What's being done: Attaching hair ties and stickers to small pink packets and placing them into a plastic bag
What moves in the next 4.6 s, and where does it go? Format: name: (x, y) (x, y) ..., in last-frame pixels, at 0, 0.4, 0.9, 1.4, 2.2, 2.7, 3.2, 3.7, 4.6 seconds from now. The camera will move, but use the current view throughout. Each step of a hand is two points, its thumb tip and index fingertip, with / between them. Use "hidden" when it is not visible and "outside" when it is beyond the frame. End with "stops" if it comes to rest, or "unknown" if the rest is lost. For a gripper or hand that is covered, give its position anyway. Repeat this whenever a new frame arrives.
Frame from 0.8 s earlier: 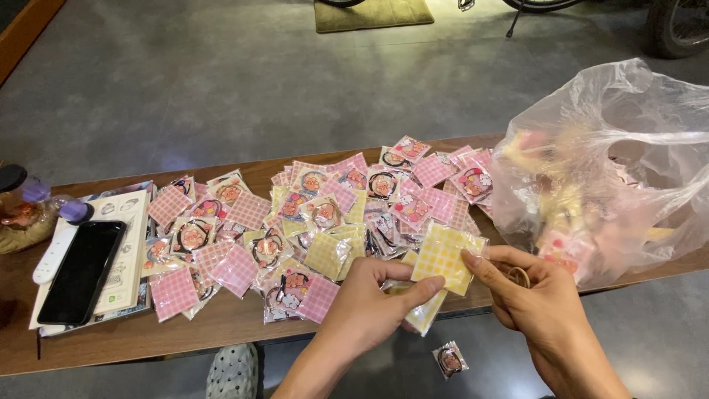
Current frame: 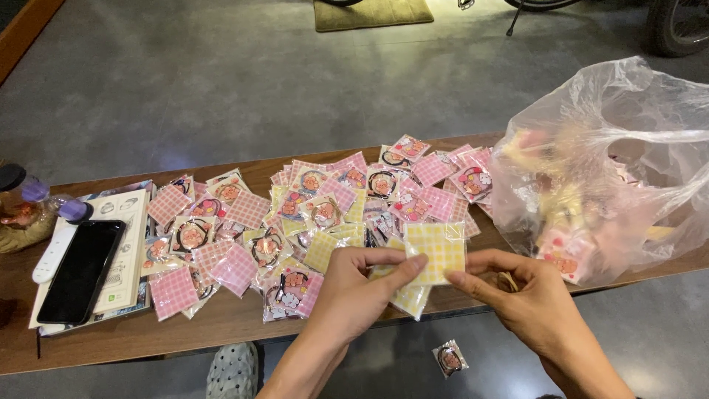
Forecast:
yellow checkered packet: (435, 253) (457, 269) (461, 273) (460, 273) (455, 265) (439, 275) (436, 271) (430, 272) (445, 314)
stack of yellow checkered packets: (407, 293) (420, 301) (422, 305) (421, 305) (419, 300) (409, 281) (418, 271) (420, 274) (435, 308)
tan rubber bands: (506, 282) (520, 275) (516, 276) (519, 273) (527, 272) (516, 273) (516, 274) (515, 270) (454, 281)
left hand: (427, 259)/(423, 264) (442, 270)/(436, 278) (445, 275)/(440, 289) (445, 275)/(443, 286) (442, 268)/(440, 276) (441, 255)/(437, 272) (424, 244)/(422, 243) (407, 239)/(408, 233) (443, 283)/(444, 281)
right hand: (452, 277)/(451, 271) (468, 247)/(493, 278) (461, 252)/(471, 278) (460, 253)/(482, 282) (472, 246)/(470, 264) (460, 254)/(452, 261) (462, 254)/(449, 259) (478, 249)/(458, 251) (479, 234)/(448, 224)

